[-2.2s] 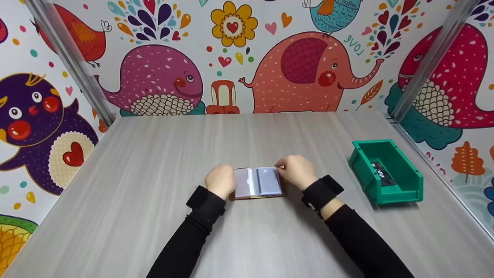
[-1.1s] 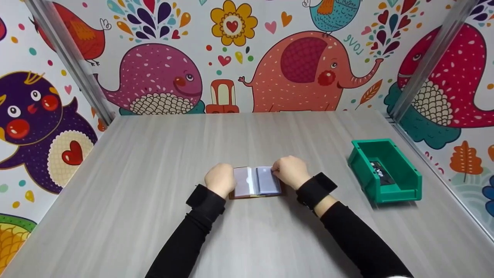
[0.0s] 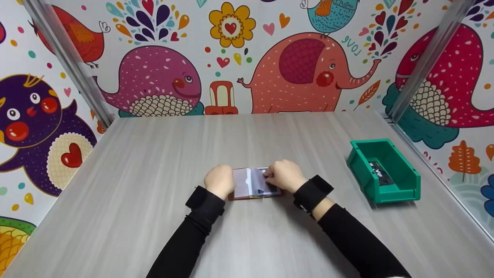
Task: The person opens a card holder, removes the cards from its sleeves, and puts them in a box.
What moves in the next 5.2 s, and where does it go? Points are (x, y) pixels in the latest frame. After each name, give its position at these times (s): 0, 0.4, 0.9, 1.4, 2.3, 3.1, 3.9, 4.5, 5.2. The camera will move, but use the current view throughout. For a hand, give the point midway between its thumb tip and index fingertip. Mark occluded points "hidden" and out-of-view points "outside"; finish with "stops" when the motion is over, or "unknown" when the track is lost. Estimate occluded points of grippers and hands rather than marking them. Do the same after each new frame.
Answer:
right hand: (264, 181) (260, 182) (256, 181) (255, 182) (255, 184) (254, 183) (258, 179) (273, 172) (273, 175)

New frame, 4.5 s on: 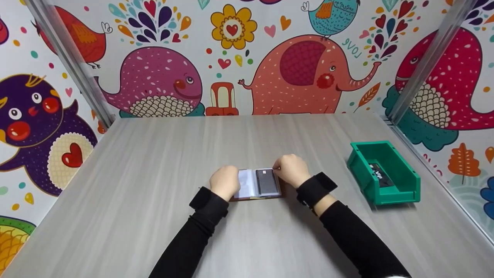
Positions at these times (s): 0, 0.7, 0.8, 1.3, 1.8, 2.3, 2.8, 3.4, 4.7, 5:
left hand: (234, 185) (235, 185) (235, 185) (234, 184) (244, 185) (254, 187) (254, 186) (254, 186) (252, 186) (249, 187)

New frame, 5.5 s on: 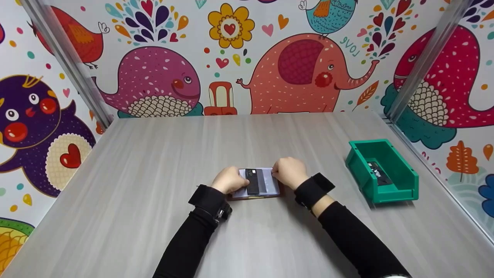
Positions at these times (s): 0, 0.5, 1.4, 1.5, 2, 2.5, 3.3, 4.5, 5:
plain black chip card: (255, 181) (253, 181) (250, 180) (250, 179) (249, 174) (250, 164) (258, 164) (263, 162) (290, 151)
left hand: (244, 187) (242, 187) (238, 185) (238, 185) (238, 181) (239, 173) (247, 173) (251, 173) (232, 181)
right hand: (273, 177) (273, 177) (273, 177) (273, 177) (273, 177) (273, 174) (268, 172) (274, 168) (298, 157)

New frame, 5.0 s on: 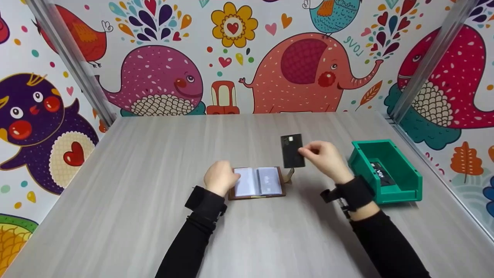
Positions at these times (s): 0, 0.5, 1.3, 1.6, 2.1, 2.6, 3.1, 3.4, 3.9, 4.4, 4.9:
plain black chip card: (293, 151) (327, 144) (377, 144) (388, 153) (389, 163) (386, 179) stops
right hand: (301, 156) (335, 149) (386, 148) (400, 158) (400, 166) (398, 158) (374, 152) (353, 150) (313, 160) (286, 171) (276, 172)

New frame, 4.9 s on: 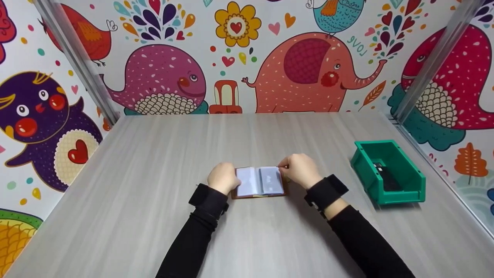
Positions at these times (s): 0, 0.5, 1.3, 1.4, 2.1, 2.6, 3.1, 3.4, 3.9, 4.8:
right hand: (279, 171) (278, 172) (276, 174) (276, 174) (271, 177) (265, 179) (260, 180) stops

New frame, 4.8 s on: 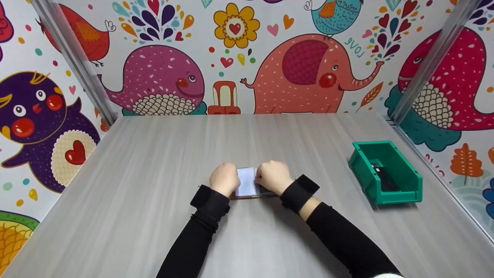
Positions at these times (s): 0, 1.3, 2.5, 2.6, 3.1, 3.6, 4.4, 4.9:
left hand: (234, 182) (234, 181) (234, 182) (234, 182) (234, 181) (234, 181) (254, 185) (255, 185)
right hand: (257, 184) (267, 177) (277, 179) stops

